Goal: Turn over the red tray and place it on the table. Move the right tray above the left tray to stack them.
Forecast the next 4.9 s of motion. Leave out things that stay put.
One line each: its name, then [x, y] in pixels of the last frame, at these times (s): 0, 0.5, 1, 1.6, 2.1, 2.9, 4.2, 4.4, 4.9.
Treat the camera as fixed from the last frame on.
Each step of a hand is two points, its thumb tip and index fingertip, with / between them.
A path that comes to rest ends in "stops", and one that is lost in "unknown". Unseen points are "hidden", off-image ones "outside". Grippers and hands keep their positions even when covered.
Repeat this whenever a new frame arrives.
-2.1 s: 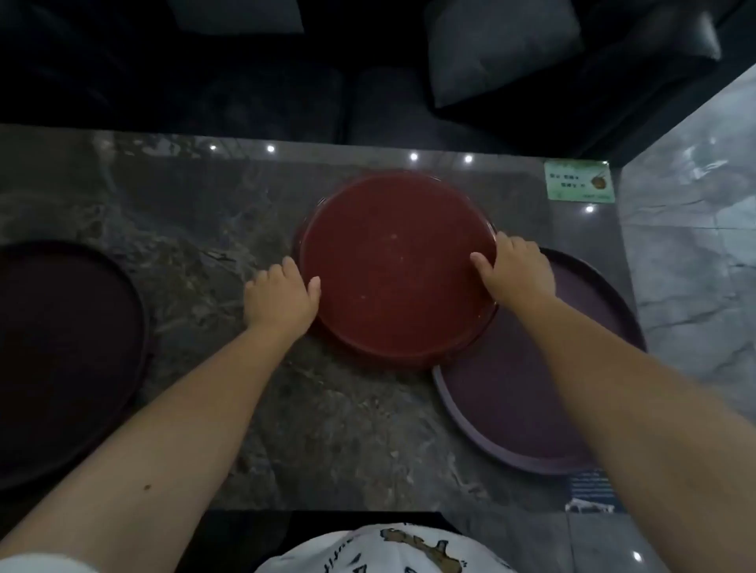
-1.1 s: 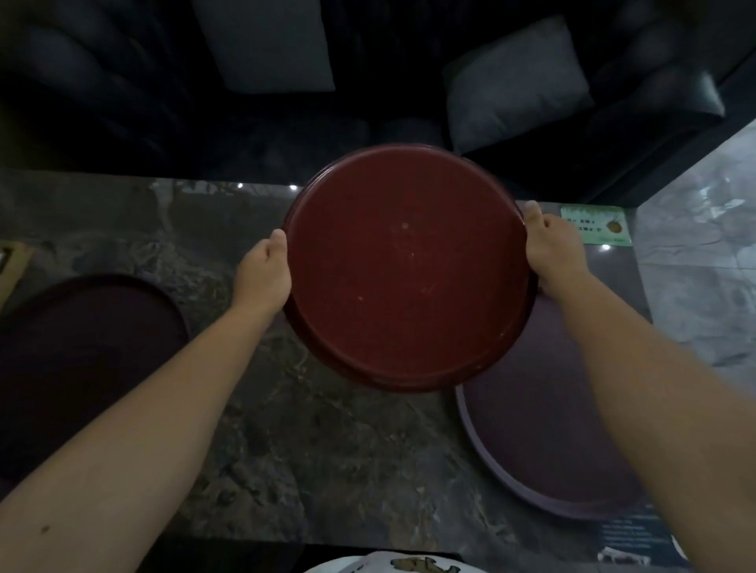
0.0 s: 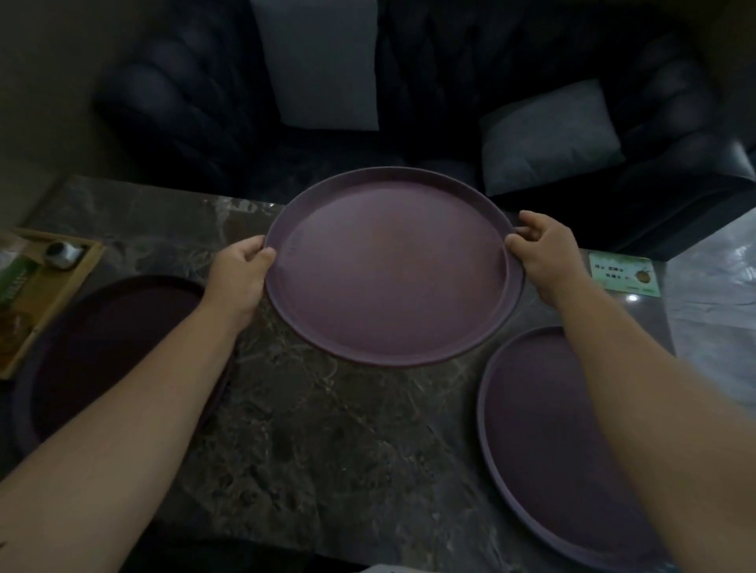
round purple tray with red underside: [393, 265] [379, 301] [378, 295] stops
round purple serving tray: [579, 447] [579, 447] [579, 447] [579, 447] [579, 447] [579, 447] [585, 441] [581, 456] [544, 415]
left hand: [273, 252]/[286, 239] [282, 283]/[275, 280] [291, 276]/[284, 276] [289, 278]/[280, 283] [338, 325]/[326, 304] [462, 390]/[462, 347] [494, 411]/[467, 392] [484, 405]/[457, 405] [428, 369]/[413, 387]
right hand: [504, 239]/[518, 216] [470, 277]/[473, 280] [464, 281]/[468, 285] [461, 283]/[472, 284] [437, 323]/[458, 300] [551, 419]/[581, 390] [680, 455]/[704, 446] [681, 451]/[701, 459] [650, 391]/[658, 396]

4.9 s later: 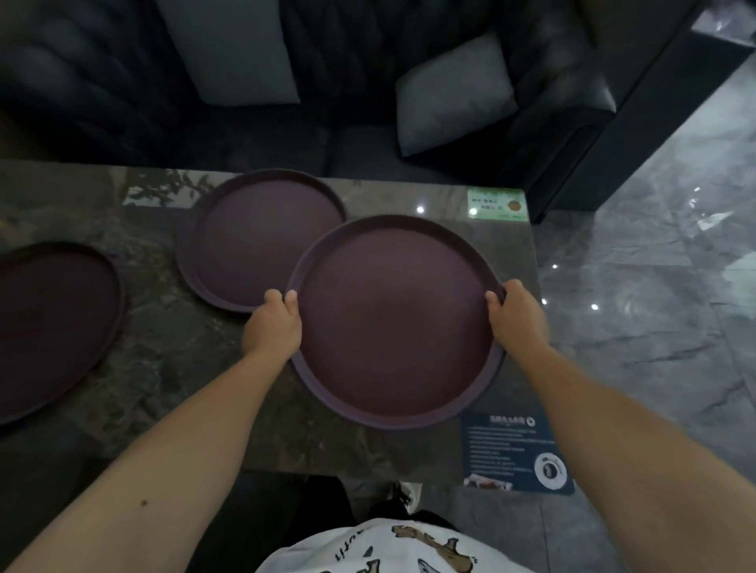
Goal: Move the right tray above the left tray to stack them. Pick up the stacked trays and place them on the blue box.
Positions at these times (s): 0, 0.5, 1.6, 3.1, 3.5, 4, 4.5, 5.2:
round purple serving tray: [396, 321] [298, 263] [266, 250] [268, 251] [245, 248] [130, 297] [13, 340] [21, 334]
left hand: [288, 291]/[279, 310] [199, 242]/[188, 261] [187, 232]/[178, 243] [183, 225]/[178, 241] [143, 233]/[144, 252] outside outside outside
right hand: [491, 293]/[502, 298] [387, 234]/[399, 236] [345, 221]/[357, 221] [349, 224]/[362, 234] [331, 207]/[341, 222] [219, 216]/[238, 228] [104, 259]/[129, 262] [106, 266]/[129, 267]

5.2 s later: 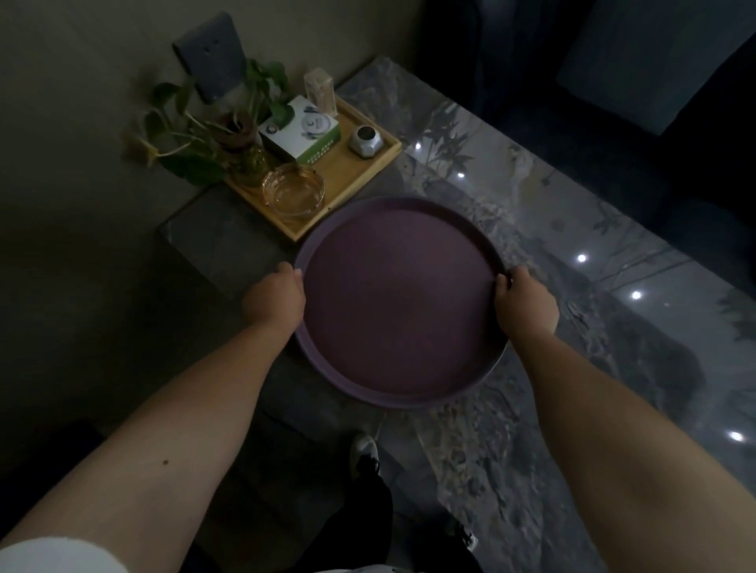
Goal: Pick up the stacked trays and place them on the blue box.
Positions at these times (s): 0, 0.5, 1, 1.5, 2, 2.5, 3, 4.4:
round purple serving tray: [400, 301] [400, 294] [401, 304] [485, 347] [699, 540] outside outside outside
left hand: [296, 268]/[287, 284] [299, 265]/[289, 279] [301, 261]/[295, 281] [380, 264]/[374, 276] [615, 384]/[581, 394] outside outside outside
right hand: [502, 276]/[512, 285] [503, 271]/[511, 278] [508, 284]/[513, 301] [635, 355]/[621, 380] outside outside outside outside

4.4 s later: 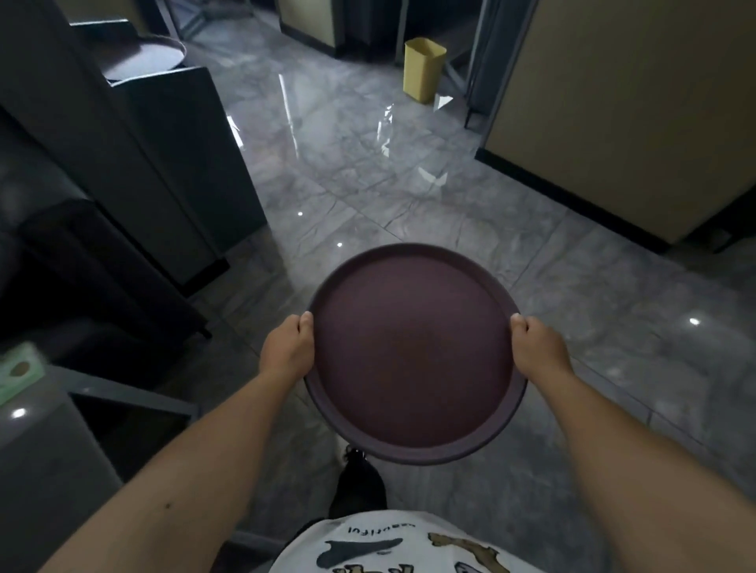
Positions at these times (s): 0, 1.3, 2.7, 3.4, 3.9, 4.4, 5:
round purple serving tray: [413, 353] [299, 96] [174, 28] [141, 42] [139, 55] stops
left hand: [306, 311]/[306, 338] [220, 88]/[231, 109] [117, 35]/[130, 53] [93, 60]/[108, 74] [105, 74]/[120, 85] [109, 78]/[121, 92] [108, 75]/[124, 92]
right hand: [517, 314]/[517, 334] [345, 56]/[353, 77] outside/[203, 7] [148, 12]/[161, 16] [137, 31]/[147, 34] stops

